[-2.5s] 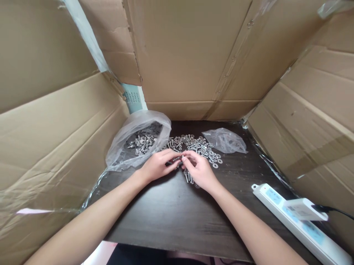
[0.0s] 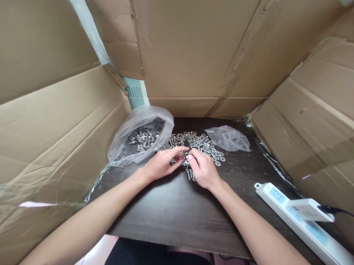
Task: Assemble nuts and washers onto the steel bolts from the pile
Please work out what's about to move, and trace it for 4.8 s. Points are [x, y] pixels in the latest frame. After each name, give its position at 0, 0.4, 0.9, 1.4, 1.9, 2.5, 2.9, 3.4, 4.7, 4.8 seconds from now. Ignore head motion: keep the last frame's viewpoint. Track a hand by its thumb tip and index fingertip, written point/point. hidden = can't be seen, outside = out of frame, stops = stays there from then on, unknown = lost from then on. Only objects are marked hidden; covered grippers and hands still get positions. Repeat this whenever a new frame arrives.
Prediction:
left hand: [183, 160]/[189, 150] [183, 160]/[189, 153] [185, 162]/[188, 156] [183, 160]/[186, 157] [179, 163]/[180, 161] [180, 163]/[180, 162] [180, 162]/[180, 160] stops
right hand: [189, 155]/[191, 163] [187, 157]/[189, 164] [186, 157]/[190, 165] [188, 157]/[190, 164] [185, 159]/[189, 167] [184, 157]/[190, 169] [184, 162]/[193, 172] [187, 164]/[187, 167] [187, 161]/[182, 157] [187, 161]/[182, 157]

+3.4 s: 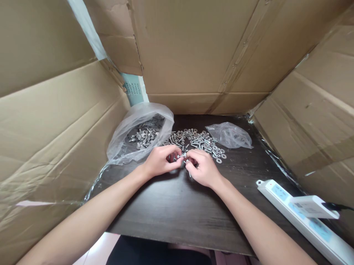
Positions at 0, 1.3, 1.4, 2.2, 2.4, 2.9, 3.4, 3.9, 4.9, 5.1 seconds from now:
right hand: [187, 162]/[188, 165] [187, 159]/[182, 155] [187, 159]/[182, 155] [186, 155]/[184, 158] [187, 154]/[184, 156] [184, 158]/[184, 157] [187, 158]/[185, 155] [186, 155]/[185, 158] [187, 157]/[183, 155] [187, 157]/[183, 155]

